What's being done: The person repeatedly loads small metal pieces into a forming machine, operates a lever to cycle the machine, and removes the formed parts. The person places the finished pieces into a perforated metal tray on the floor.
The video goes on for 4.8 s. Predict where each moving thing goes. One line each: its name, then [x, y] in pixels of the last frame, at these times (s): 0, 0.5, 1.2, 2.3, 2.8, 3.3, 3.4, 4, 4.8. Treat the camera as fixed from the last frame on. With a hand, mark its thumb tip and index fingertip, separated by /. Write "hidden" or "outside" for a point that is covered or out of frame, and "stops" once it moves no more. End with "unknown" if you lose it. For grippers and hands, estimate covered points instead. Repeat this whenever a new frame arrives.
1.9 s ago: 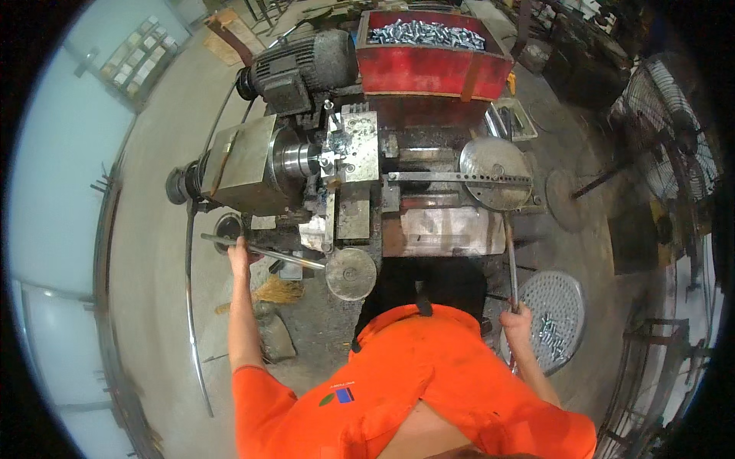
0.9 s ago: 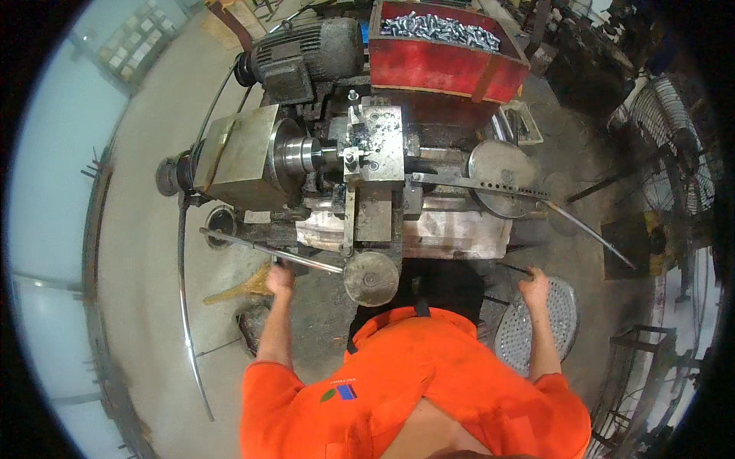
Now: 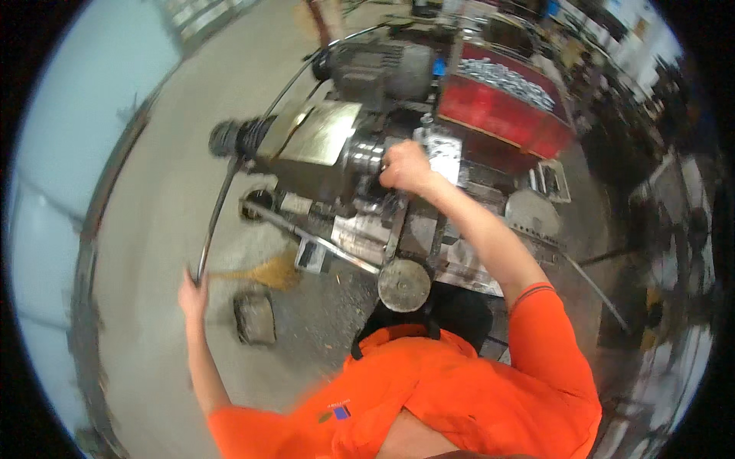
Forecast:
long curved steel clamp lever: [207, 247] [208, 237] hidden hidden [237, 224] [230, 274] [230, 272] [192, 238] [203, 244]
small metal piece: [387, 163] [371, 159] hidden hidden hidden hidden hidden hidden hidden
small metal piece: hidden hidden hidden hidden [436, 171] [386, 153] [389, 152] [404, 161] [381, 164]
left hand: [204, 275]/[187, 265] [208, 281]/[199, 285] [313, 236]/[309, 221] [337, 231]/[334, 227] [264, 231]/[262, 223] [231, 306]/[223, 302] [236, 304]/[226, 300] [181, 262]/[178, 259] [279, 246]/[272, 239]
right hand: [391, 179]/[393, 171] [380, 181]/[380, 170] [542, 174]/[545, 146] [516, 403]/[516, 404] [453, 207]/[440, 186] [386, 169]/[383, 164] [387, 167]/[388, 162] [396, 173]/[392, 164] [589, 296]/[596, 286]

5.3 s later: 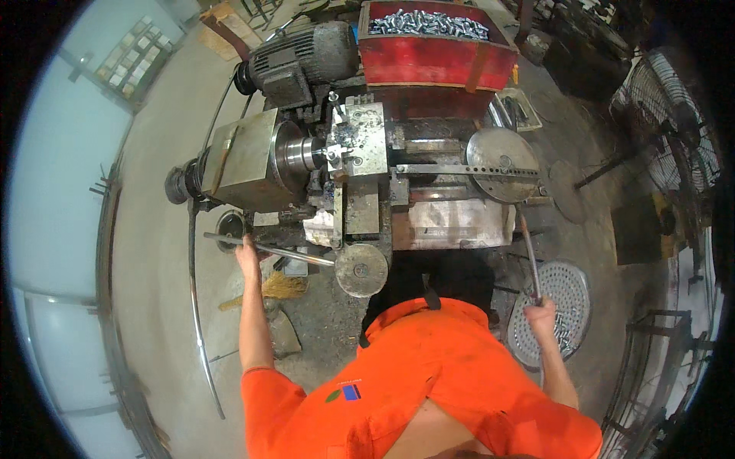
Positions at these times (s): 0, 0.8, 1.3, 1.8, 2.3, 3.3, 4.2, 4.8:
long curved steel clamp lever: [192, 281] [192, 281] [192, 281] [192, 281] [196, 292] [214, 287] stops
long steel feed lever on disc: [532, 262] [589, 222] [595, 215] stops
small metal piece: [323, 153] [323, 153] [323, 153] [323, 153] [308, 157] hidden hidden hidden
small metal piece: hidden hidden hidden hidden hidden hidden [545, 277] [328, 147]
left hand: [247, 234]/[254, 238] [249, 233]/[260, 243] [296, 258]/[287, 265] [296, 268]/[286, 269] [197, 317]/[198, 324] [302, 230]/[303, 218] [310, 235]/[309, 229] [218, 327]/[213, 321]
right hand: [530, 308]/[534, 302] [593, 234]/[606, 218] [529, 273]/[537, 253] [487, 187]/[484, 164] [315, 172]/[314, 163] [499, 295]/[507, 279] [540, 289]/[540, 284] [324, 162]/[325, 153]

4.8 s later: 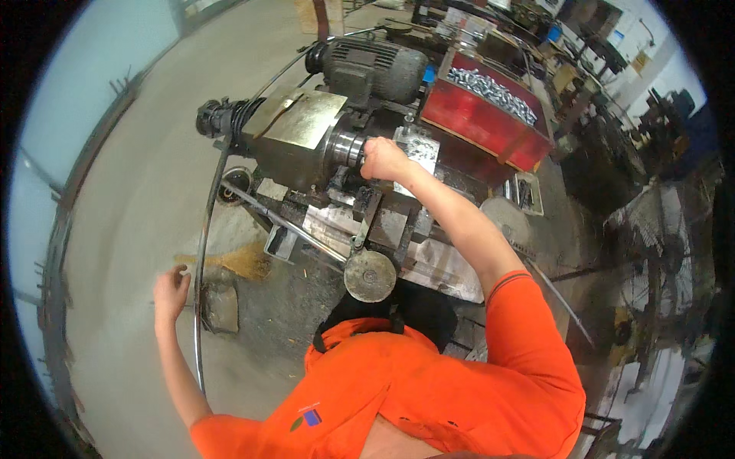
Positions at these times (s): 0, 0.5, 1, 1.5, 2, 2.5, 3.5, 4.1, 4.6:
long curved steel clamp lever: [201, 252] [198, 241] [170, 201] [175, 221] [175, 221] [175, 221] [175, 221] [175, 221] [201, 226]
long steel feed lever on disc: [563, 301] [563, 301] [563, 301] [568, 303] [517, 322] [495, 318] [568, 299] stops
small metal piece: [366, 155] [375, 155] [385, 159] [366, 158] [366, 158] [366, 158] [366, 158] [366, 158] [360, 154]
left hand: [188, 276]/[184, 268] [187, 289]/[181, 287] [159, 236]/[152, 231] [263, 244]/[262, 234] [249, 197]/[248, 205] [253, 194]/[251, 204] [288, 246]/[274, 247] [233, 235]/[233, 227] [203, 277]/[192, 282]
right hand: [370, 168]/[373, 160] [369, 162]/[376, 160] [383, 167]/[380, 157] [535, 272]/[539, 259] [512, 354]/[520, 350] [478, 360]/[479, 355] [486, 328]/[493, 317] [403, 179]/[399, 161] [367, 170]/[367, 161]

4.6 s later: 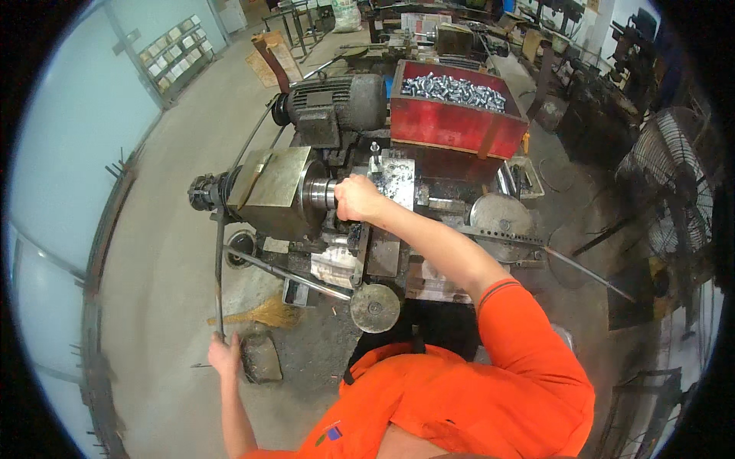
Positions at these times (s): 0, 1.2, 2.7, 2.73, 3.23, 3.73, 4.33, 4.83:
long curved steel clamp lever: [218, 293] [205, 304] [206, 324] [206, 324] [206, 324] [213, 309] [185, 298] [185, 298]
small metal piece: hidden hidden [362, 253] [361, 251] [355, 187] [361, 190] [344, 195] [344, 195]
left hand: [231, 337]/[222, 343] [212, 307]/[210, 304] [357, 259]/[355, 271] [355, 257]/[353, 270] [214, 302]/[210, 288] [213, 355]/[208, 350] [236, 310]/[231, 306] [275, 296]/[271, 287]
right hand: [350, 208]/[349, 199] [522, 375]/[526, 371] [375, 284]/[359, 272] [373, 283]/[357, 271] [357, 202]/[354, 197] [359, 207]/[358, 202] [388, 228]/[375, 210] [561, 271]/[564, 249]

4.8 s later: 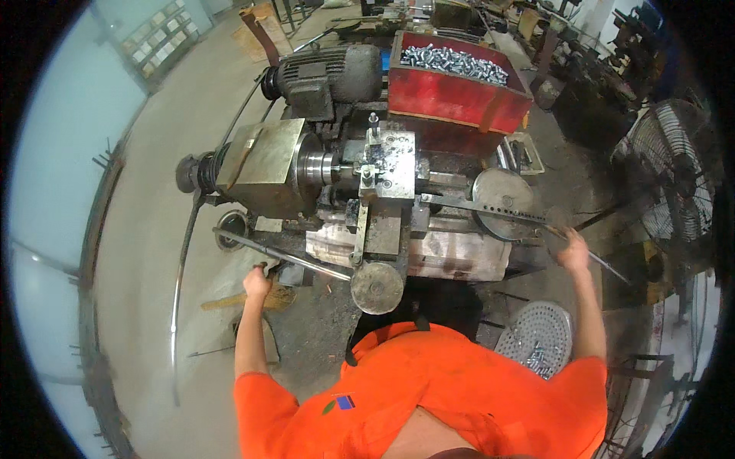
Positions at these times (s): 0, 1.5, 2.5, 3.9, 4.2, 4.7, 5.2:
long curved steel clamp lever: [179, 275] [179, 275] [179, 275] [203, 276] [209, 279] [195, 256] [194, 269]
long steel feed lever on disc: [589, 252] [567, 259] [587, 259] stops
small metal piece: [343, 169] [343, 169] hidden [327, 170] [382, 127] hidden hidden
left hand: [269, 275]/[266, 266] [250, 234]/[257, 245] [289, 284]/[281, 276] [220, 325]/[215, 330] [228, 326]/[222, 323] [205, 275]/[206, 276] [209, 284]/[200, 279]
right hand: [562, 252]/[565, 230] [576, 275]/[587, 261] [580, 297]/[587, 284] [336, 185]/[336, 175] [387, 139]/[392, 132] [475, 305]/[483, 286] [522, 348]/[527, 348]

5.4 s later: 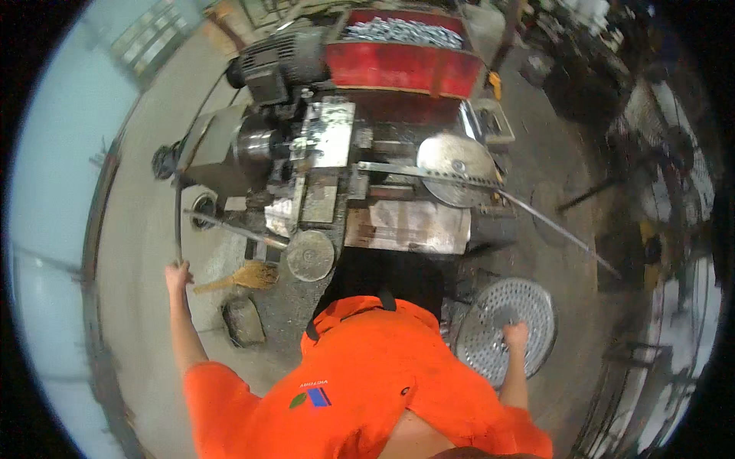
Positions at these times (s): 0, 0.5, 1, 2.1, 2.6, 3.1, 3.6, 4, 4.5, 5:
long curved steel clamp lever: [178, 247] [182, 245] [182, 242] [190, 271] [157, 250] [165, 258] stops
short steel lever with round hub: [235, 229] [235, 229] [235, 229] [235, 229] [235, 229] [235, 229] [240, 231] [241, 231] [244, 234] [252, 237]
long steel feed lever on disc: [563, 232] [563, 232] [563, 232] [563, 232] [563, 232] [567, 233] [538, 256] [480, 266] [538, 246] [567, 227]
sliding steel tool block: [331, 135] [331, 135] [331, 135] [331, 135] [331, 135] [331, 135] [344, 136] [338, 135] [345, 140] [358, 141]
small metal piece: hidden hidden hidden [314, 129] [316, 140] [296, 144] stops
left hand: [186, 262]/[183, 266] [192, 258]/[194, 261] [192, 259]/[192, 262] [198, 305]/[192, 305] [156, 269]/[149, 265] [249, 250]/[249, 248] [212, 211]/[218, 216] [216, 213]/[219, 214] [221, 211]/[226, 221] [261, 247]/[250, 247]
right hand: [505, 329]/[511, 328] [504, 309]/[504, 312] [515, 288]/[511, 290] [293, 142]/[302, 136] [293, 152]/[289, 141] [505, 216]/[508, 198] [543, 279]/[550, 276] [471, 312]/[476, 310] [549, 271]/[559, 262] [486, 274]/[499, 252]

